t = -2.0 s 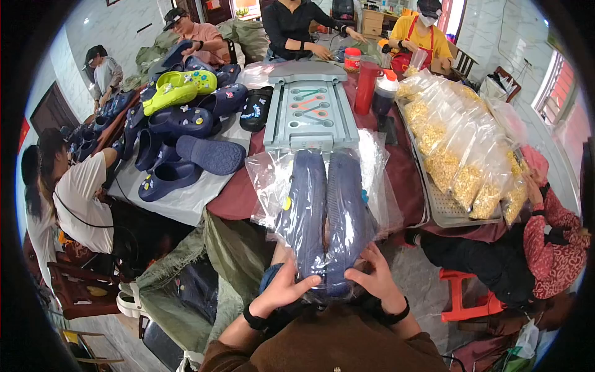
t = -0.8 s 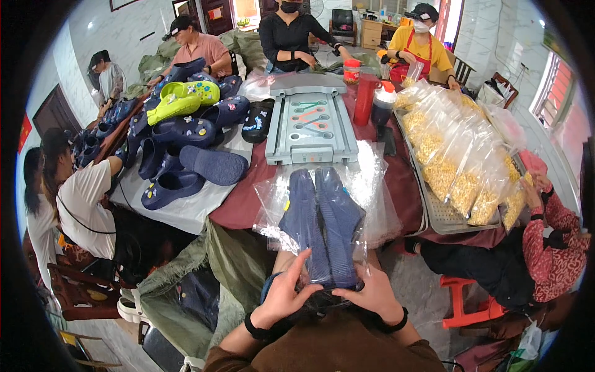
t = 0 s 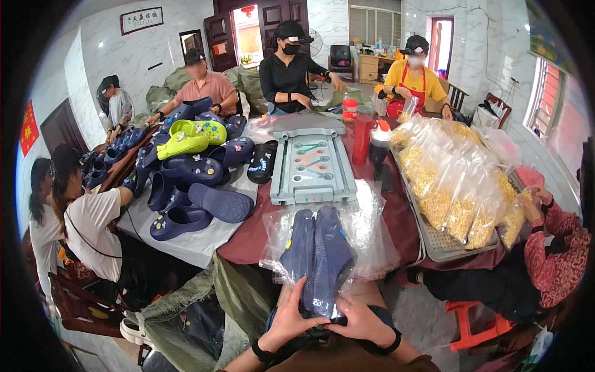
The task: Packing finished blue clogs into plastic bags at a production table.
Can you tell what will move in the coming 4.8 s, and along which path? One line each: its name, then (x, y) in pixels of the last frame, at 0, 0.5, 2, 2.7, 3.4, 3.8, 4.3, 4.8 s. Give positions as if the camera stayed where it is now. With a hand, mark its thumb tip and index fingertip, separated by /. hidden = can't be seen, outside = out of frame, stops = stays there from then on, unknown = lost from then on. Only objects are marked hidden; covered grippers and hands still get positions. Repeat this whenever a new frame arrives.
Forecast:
bagged pair of navy clogs: (317, 259) (314, 255) (214, 297) (202, 312) hidden hidden hidden hidden
navy clog with charms: (221, 202) (221, 202) (221, 202) (221, 202) (221, 202) (215, 201) (214, 214) (308, 242)
left hand: (328, 320)/(303, 276) (330, 318)/(303, 274) (229, 312)/(213, 297) (233, 316)/(225, 303) (212, 225)/(197, 212) (267, 214)/(243, 189) (206, 230)/(196, 223) (279, 227)/(287, 219)
right hand: (327, 325)/(332, 299) (323, 327)/(329, 314) (356, 265)/(361, 251) (352, 265)/(357, 251) (351, 266)/(356, 252) (352, 269)/(357, 256) (350, 267)/(354, 254) (340, 267)/(353, 235)

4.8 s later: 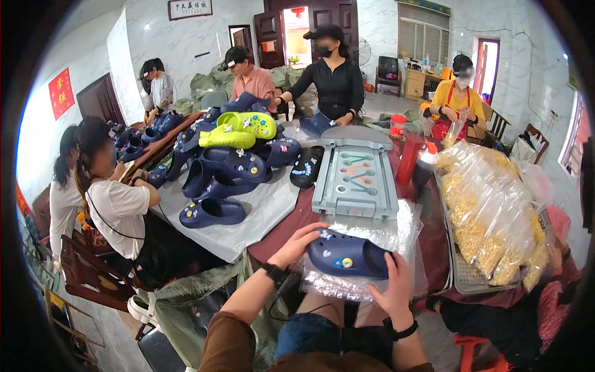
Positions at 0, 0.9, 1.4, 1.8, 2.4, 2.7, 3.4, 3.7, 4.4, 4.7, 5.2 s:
navy clog with charms: (350, 256) (359, 250) (418, 248) (423, 242) (389, 248) (381, 248) (382, 257) (385, 253) (378, 241) (390, 252) (425, 262)
navy clog with charms: (212, 213) (237, 210) (371, 243) (385, 252) (350, 240) (346, 241) (349, 254) (351, 252) (352, 251) (414, 231) hidden
clear plastic bag: (358, 237) (358, 237) (358, 237) (358, 237) (358, 237) (358, 237) (358, 237) (358, 237) (358, 237) (358, 237) (379, 258)
left hand: (318, 234)/(327, 227) (229, 227)/(232, 220) (340, 264)/(351, 257) (357, 276)/(368, 261) (328, 249)/(328, 235) (329, 260)/(322, 252) (338, 275)/(333, 275) (341, 278)/(335, 271) (351, 286)/(337, 284) (343, 282)/(338, 270) (343, 240)/(349, 219)
right hand: (371, 284)/(391, 254) (374, 279)/(379, 267) (413, 280)/(424, 277) (412, 280)/(424, 277) (364, 277)/(374, 265) (361, 286)/(371, 275) (376, 289)/(375, 291) (362, 294)/(385, 270) (367, 287)/(393, 255) (407, 288)/(421, 263) (431, 305)/(443, 281)

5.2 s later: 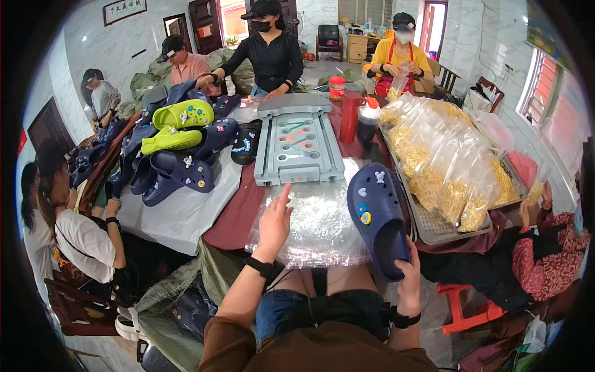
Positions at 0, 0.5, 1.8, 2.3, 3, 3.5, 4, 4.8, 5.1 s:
navy clog with charms: (378, 219) (377, 221) (362, 277) (352, 289) (326, 286) (323, 248) (298, 236) (277, 227) (276, 220)
navy clog with charms: hidden hidden (378, 242) (361, 251) (341, 244) (357, 231) (332, 221) (314, 218) (308, 215)
clear plastic bag: (314, 223) (311, 230) (320, 243) (318, 240) (298, 232) (318, 227) (312, 221) (292, 219) (288, 217)
left hand: (291, 211)/(291, 189) (314, 236)/(316, 232) (314, 231)/(320, 220) (333, 252)/(336, 233) (337, 262)/(340, 241) (339, 270)/(346, 248) (327, 262)/(336, 250) (331, 286)/(322, 244) (315, 272)/(314, 246)
right hand: (398, 262)/(405, 236) (399, 265)/(407, 237) (409, 302)/(415, 262) (385, 302)/(390, 265) (367, 305)/(368, 269) (366, 288)/(381, 254) (336, 275)/(353, 244) (349, 233)/(355, 215) (342, 254)/(342, 242)

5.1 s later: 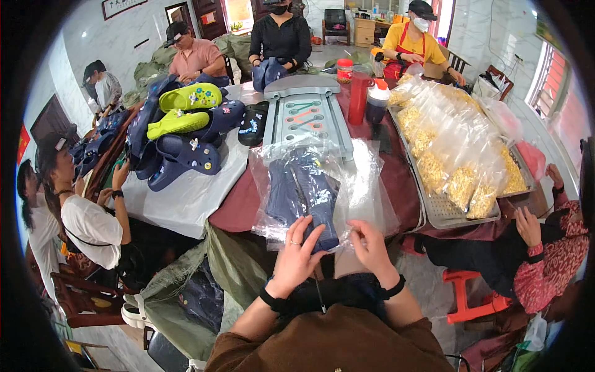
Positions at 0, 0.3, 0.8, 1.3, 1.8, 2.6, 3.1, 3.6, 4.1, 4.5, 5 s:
navy clog with charms: (284, 200) (297, 207) (291, 218) (304, 210) (302, 205) (296, 201) (299, 199) (298, 200) (304, 204) (307, 201) (303, 200)
navy clog with charms: (317, 195) (329, 205) (325, 211) (337, 207) (337, 204) (330, 200) (333, 199) (332, 197) stops
clear plastic bag: (297, 191) (311, 198) (306, 208) (316, 206) (318, 205) (313, 203) (315, 203) stops
left hand: (323, 254)/(322, 227) (321, 266)/(325, 246) (314, 269)/(276, 232) (317, 264)/(319, 251) (321, 281)/(301, 243) (309, 255)/(295, 254) (291, 265)/(285, 248) (311, 255)/(284, 232) (315, 250)/(301, 238) (317, 247)/(304, 248) (314, 244)/(301, 250)
right hand: (350, 236)/(351, 224) (329, 271)/(343, 240) (329, 275)/(348, 245) (326, 266)/(350, 248) (329, 257)/(354, 240) (332, 258)/(348, 250) (336, 253)/(353, 248) (335, 253)/(351, 248) (342, 251)/(360, 248) (346, 251)/(361, 247) (337, 249)/(357, 247)

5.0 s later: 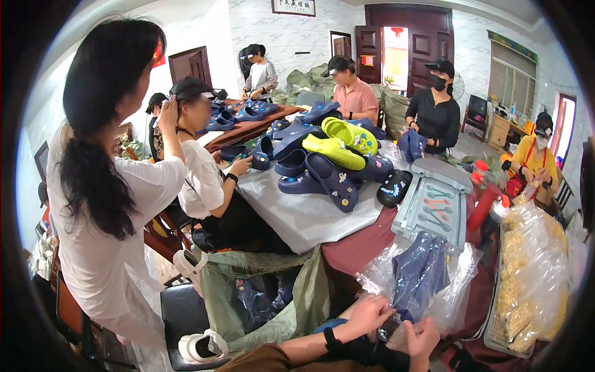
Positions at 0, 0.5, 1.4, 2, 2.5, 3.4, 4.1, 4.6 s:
navy clog with charms: (407, 272) (408, 272) (410, 269) (405, 269) (405, 268) (403, 263) (242, 260) (262, 287)
navy clog with charms: (431, 277) (431, 276) (432, 275) (430, 277) (429, 276) (421, 274) (260, 274) (281, 293)
clear plastic bag: (417, 276) (417, 276) (417, 275) (413, 275) (414, 275) (409, 271) (250, 266) (270, 288)
left hand: (395, 310)/(382, 309) (395, 313)/(383, 311) (373, 307)/(384, 286) (387, 284)/(379, 279) (393, 311)/(388, 290) (388, 298)/(376, 281) (238, 290)/(220, 267) (280, 316)/(280, 289)
right hand: (406, 324)/(421, 329) (400, 323)/(416, 327) (409, 320)/(420, 328) (406, 322)/(416, 327) (402, 323)/(412, 325) (421, 313)/(429, 302) (416, 318)/(430, 302) (415, 320)/(430, 304)

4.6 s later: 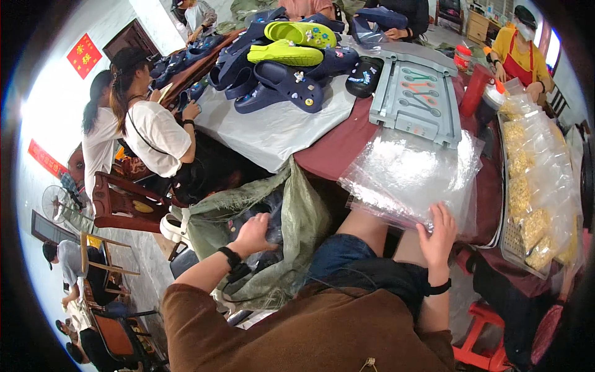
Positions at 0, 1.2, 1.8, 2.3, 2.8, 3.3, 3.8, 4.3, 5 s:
navy clog with charms: (289, 86) (289, 86) (281, 95) (336, 119) (338, 126) stops
navy clog with charms: (336, 60) (336, 60) (336, 60) (336, 60) (336, 60) (338, 64) (385, 67) (424, 133) (428, 162)
left hand: (277, 247)/(269, 217) (306, 109)/(289, 94) (293, 101)/(277, 93) (336, 112)/(335, 121) (319, 92)/(308, 72) (337, 74)/(334, 69) (385, 101)/(378, 77) (439, 202)/(444, 181) (351, 148)/(345, 142)
right hand: (422, 227)/(435, 206) (419, 231)/(434, 210) (419, 234)/(433, 210) (417, 235)/(431, 212) (420, 233)/(432, 210) (431, 208)/(434, 197) (429, 203)/(435, 190) (444, 184)/(439, 179) (436, 184)/(443, 165)

